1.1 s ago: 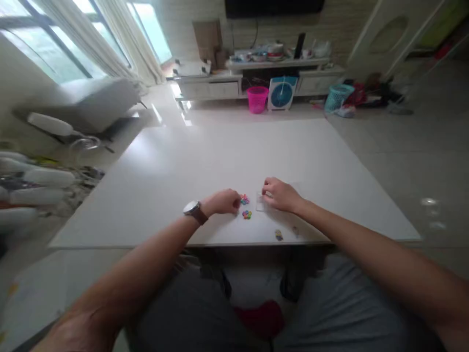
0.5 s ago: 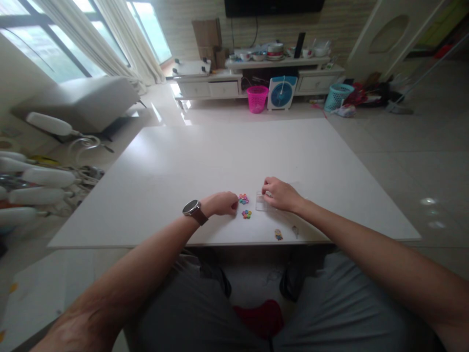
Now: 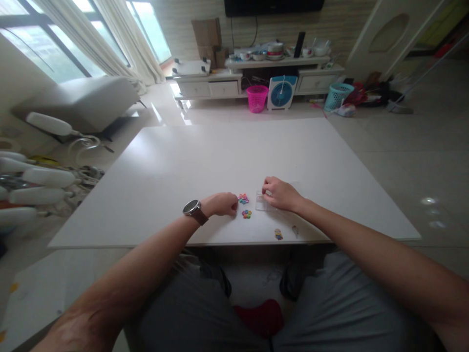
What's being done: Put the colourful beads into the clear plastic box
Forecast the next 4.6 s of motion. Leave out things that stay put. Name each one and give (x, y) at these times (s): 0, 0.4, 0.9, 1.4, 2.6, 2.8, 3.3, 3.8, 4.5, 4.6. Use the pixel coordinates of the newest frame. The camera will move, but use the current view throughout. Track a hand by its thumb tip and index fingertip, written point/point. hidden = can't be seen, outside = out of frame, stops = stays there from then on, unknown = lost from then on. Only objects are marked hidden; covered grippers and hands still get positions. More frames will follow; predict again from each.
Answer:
small metal ring: hidden hidden (250, 197) (263, 192) (262, 193) (263, 194) hidden hidden hidden hidden
left hand: (232, 212)/(232, 214) (243, 201)/(244, 201) (251, 200)/(249, 197) (246, 192)/(247, 191) (245, 194)/(248, 192) (245, 194)/(248, 192) (245, 194)/(248, 193) (240, 189)/(243, 187) (222, 199)/(223, 198) (222, 200)/(223, 200)
right hand: (265, 195)/(264, 197) (260, 197)/(259, 199) (250, 199)/(251, 199) (264, 190)/(262, 191) (266, 193)/(263, 194) (266, 192)/(264, 194) (263, 199)/(261, 201) (260, 197)/(259, 197) stops

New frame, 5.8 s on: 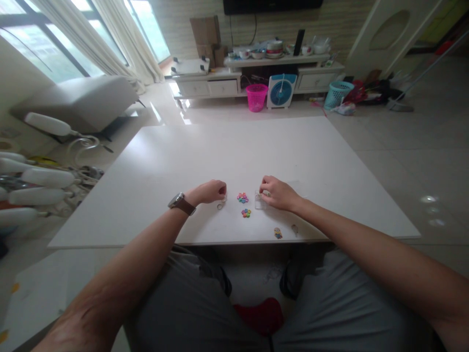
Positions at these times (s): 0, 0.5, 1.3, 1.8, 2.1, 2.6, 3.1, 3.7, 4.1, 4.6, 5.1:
small metal ring: (220, 206) (220, 206) (220, 205) (230, 201) (236, 199) (249, 198) (260, 193) (260, 195) hidden hidden hidden
left hand: (222, 197)/(223, 198) (222, 198)/(226, 197) (218, 206)/(220, 205) (219, 206)/(219, 207) (233, 199)/(234, 200) (248, 200)/(250, 196) (240, 192)/(244, 188) (241, 194)/(243, 194) (242, 200)/(249, 196) (239, 200)/(244, 200) (235, 200)/(241, 195)
right hand: (261, 194)/(261, 196) (262, 194)/(262, 197) (262, 194)/(262, 196) (262, 194)/(262, 196) (259, 195)/(259, 198) (250, 199)/(253, 203) (263, 192)/(263, 195) (264, 194)/(263, 197) (274, 193)/(271, 190) (276, 206)/(263, 195) (264, 208)/(256, 195)

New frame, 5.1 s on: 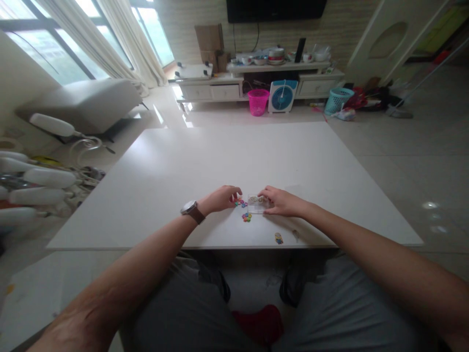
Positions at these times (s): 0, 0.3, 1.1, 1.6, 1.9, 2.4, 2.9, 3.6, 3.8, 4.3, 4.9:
pink flower bead: (236, 200) (237, 201) (248, 204) (246, 204) (246, 208) (245, 210) stops
left hand: (236, 204)/(242, 198) (235, 204)/(240, 201) (248, 208)/(254, 208) (246, 206)/(254, 206) (248, 208)/(258, 208) (247, 209)/(250, 211) (244, 208)/(246, 209) (244, 210)/(249, 210) (244, 208)/(248, 208) (246, 212)/(250, 212) (234, 204)/(238, 202)

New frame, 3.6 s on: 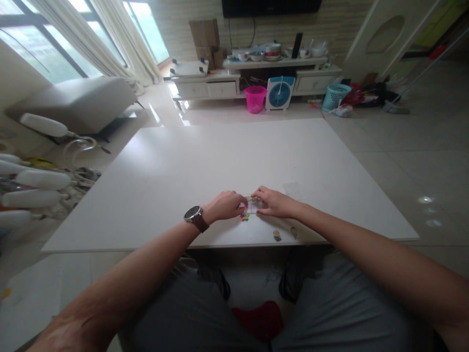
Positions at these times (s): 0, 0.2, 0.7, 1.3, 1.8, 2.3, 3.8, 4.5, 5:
blue and purple flower bead: hidden hidden hidden (238, 203) (236, 203) (244, 202) (246, 207) stops
left hand: (242, 208)/(247, 208) (242, 206)/(246, 207) (244, 210)/(248, 211) (232, 203)/(236, 201) (233, 207)/(236, 208) (243, 207)/(246, 206) (241, 208)/(243, 209) (242, 208)/(245, 209) (231, 200)/(234, 198)

